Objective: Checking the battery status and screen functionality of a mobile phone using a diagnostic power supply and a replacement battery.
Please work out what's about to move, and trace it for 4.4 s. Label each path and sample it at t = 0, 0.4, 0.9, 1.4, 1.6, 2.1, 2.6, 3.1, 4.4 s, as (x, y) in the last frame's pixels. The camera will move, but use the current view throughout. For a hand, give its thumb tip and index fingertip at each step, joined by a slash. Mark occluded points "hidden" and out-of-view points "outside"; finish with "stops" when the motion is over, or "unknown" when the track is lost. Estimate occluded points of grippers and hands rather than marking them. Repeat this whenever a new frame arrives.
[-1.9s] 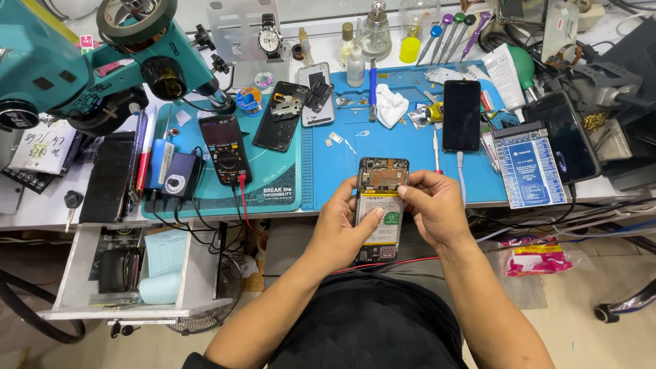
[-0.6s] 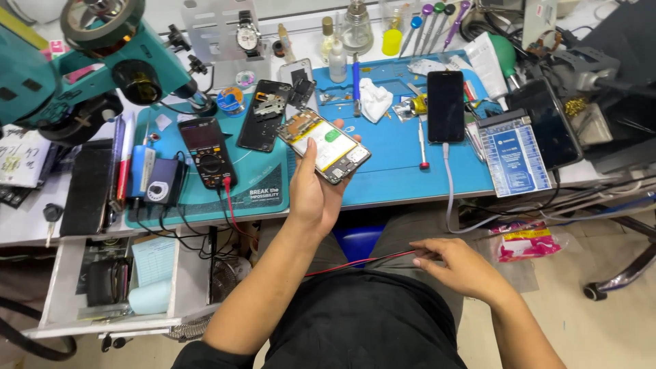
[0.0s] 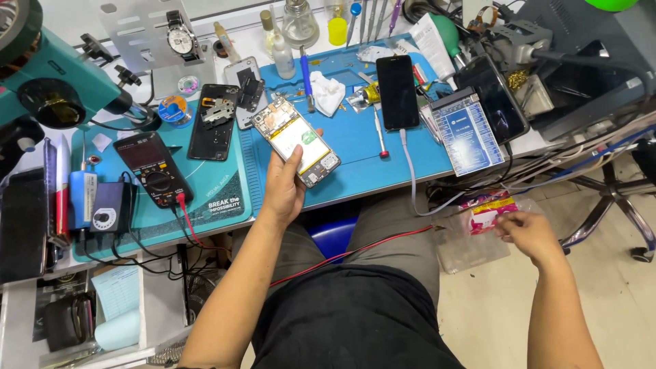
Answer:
smartphone with open back and exposed battery: (296, 142) (295, 147) (293, 147) (293, 149) (296, 148) (294, 151) (430, 223) (398, 173) (273, 136)
black charging cable: hidden hidden (648, 149) outside (625, 161) (557, 200) (532, 145) (452, 142) (352, 236)
left hand: (299, 147)/(292, 124) (299, 151)/(291, 130) (298, 151)/(289, 130) (299, 152)/(291, 129) (301, 153)/(290, 130) (298, 151)/(295, 134) (428, 212)/(446, 205) (390, 169)/(410, 157) (277, 133)/(275, 128)
right hand: (500, 221)/(496, 222) (551, 190)/(545, 189) (650, 169)/(652, 157) outside outside (512, 233)/(510, 226) (517, 145)/(505, 140) (415, 224)/(383, 224) (326, 167)/(322, 157)

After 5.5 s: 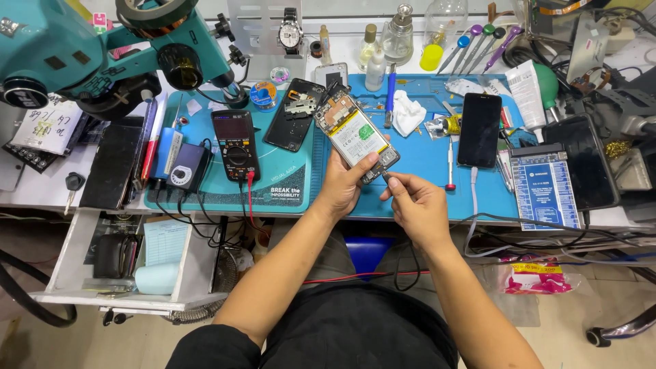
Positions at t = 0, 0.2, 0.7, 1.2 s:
black charging cable: (412, 279) (417, 275) (425, 262) (404, 242)

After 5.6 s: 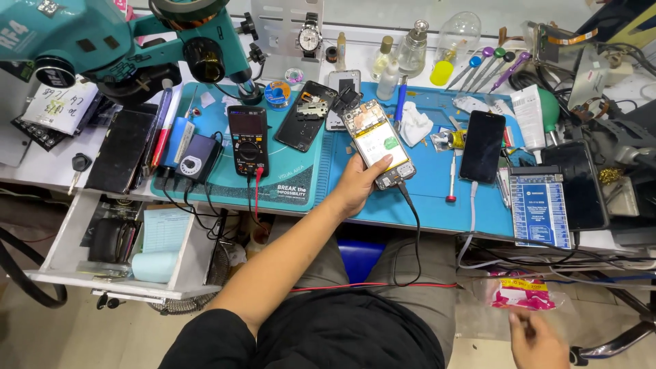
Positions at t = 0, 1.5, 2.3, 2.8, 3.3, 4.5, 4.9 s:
smartphone with open back and exposed battery: (379, 145) (382, 126) (395, 138) (428, 142) (402, 150) stops
black charging cable: (418, 241) (405, 244) (409, 245) (422, 234) (415, 234) (412, 223) (400, 220)
left hand: (391, 157)/(391, 145) (372, 150)/(363, 128) (383, 162)/(372, 135) (359, 144)/(362, 128) (375, 156)/(369, 134) (371, 153)/(365, 133) (389, 158)/(367, 133)
right hand: (510, 303)/(511, 299) (396, 184)/(407, 161) (409, 173)/(411, 157) (447, 171)/(445, 162) (422, 169)/(420, 159) (426, 177)/(423, 165) (415, 180)/(416, 163)

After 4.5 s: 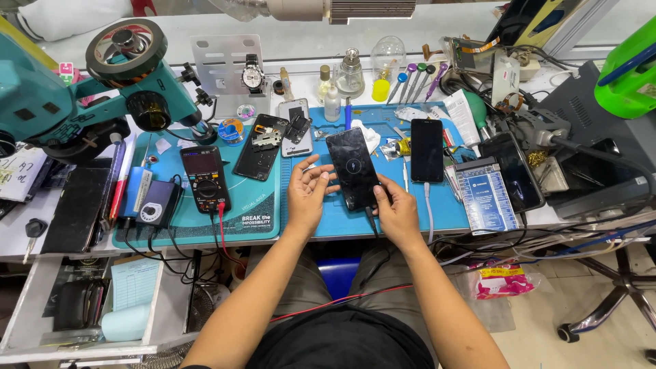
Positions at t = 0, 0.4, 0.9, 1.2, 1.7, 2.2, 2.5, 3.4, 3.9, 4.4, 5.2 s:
smartphone with open back and exposed battery: (354, 169) (351, 168) (344, 170) (347, 169) (334, 164) (361, 168) (362, 170) (368, 162) (365, 160) (355, 158) (363, 161)
black charging cable: (375, 234) (361, 233) (353, 246) (352, 248) (356, 253) (359, 256) (359, 259) (352, 244) (349, 243) (350, 250) (353, 258)
silver precision screwdriver with red cap: (405, 178) (405, 178) (405, 178) (402, 184) (378, 173) (377, 180) (377, 181) (391, 178) (392, 174) (382, 174) (376, 177)
left hand: (325, 175)/(317, 158) (341, 177)/(318, 157) (358, 186)/(323, 157) (359, 189)/(319, 150) (343, 185)/(311, 146) (367, 189)/(347, 143) (367, 190)/(348, 144) (378, 186)/(344, 140) (377, 184)/(340, 139) (366, 180)/(328, 131) (368, 182)/(340, 130)
right hand: (379, 189)/(375, 178) (368, 194)/(367, 178) (393, 193)/(399, 185) (404, 198)/(410, 200) (391, 188)/(392, 187) (375, 183)/(379, 171) (374, 186)/(381, 175) (390, 180)/(395, 178) (393, 179)/(399, 178) (387, 180)/(391, 178) (375, 180)/(378, 174)

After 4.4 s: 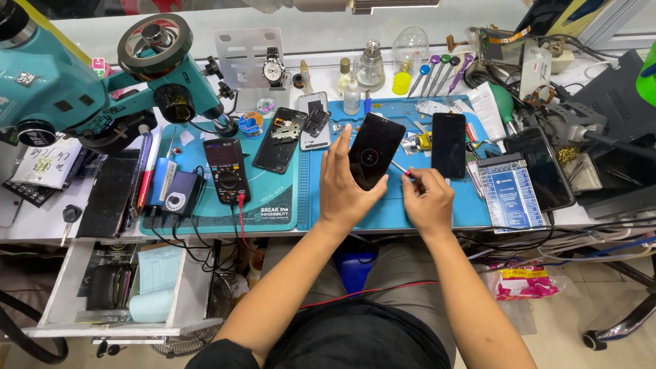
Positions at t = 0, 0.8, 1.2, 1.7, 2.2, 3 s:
smartphone with open back and exposed battery: (374, 152) (381, 155) (380, 157) (391, 140) (393, 145) (382, 162)
black charging cable: (367, 244) (369, 253) (369, 254) hidden hidden (388, 241)
left hand: (384, 175)/(348, 124) (386, 177)/(359, 124) (386, 179)/(354, 125) (400, 164)/(351, 119) (404, 174)/(341, 122) (375, 181)/(341, 146)
right hand: (406, 175)/(409, 174) (393, 175)/(396, 169) (392, 175)/(397, 169) (398, 175)/(398, 173) (408, 171)/(399, 172) (399, 166)/(395, 182)

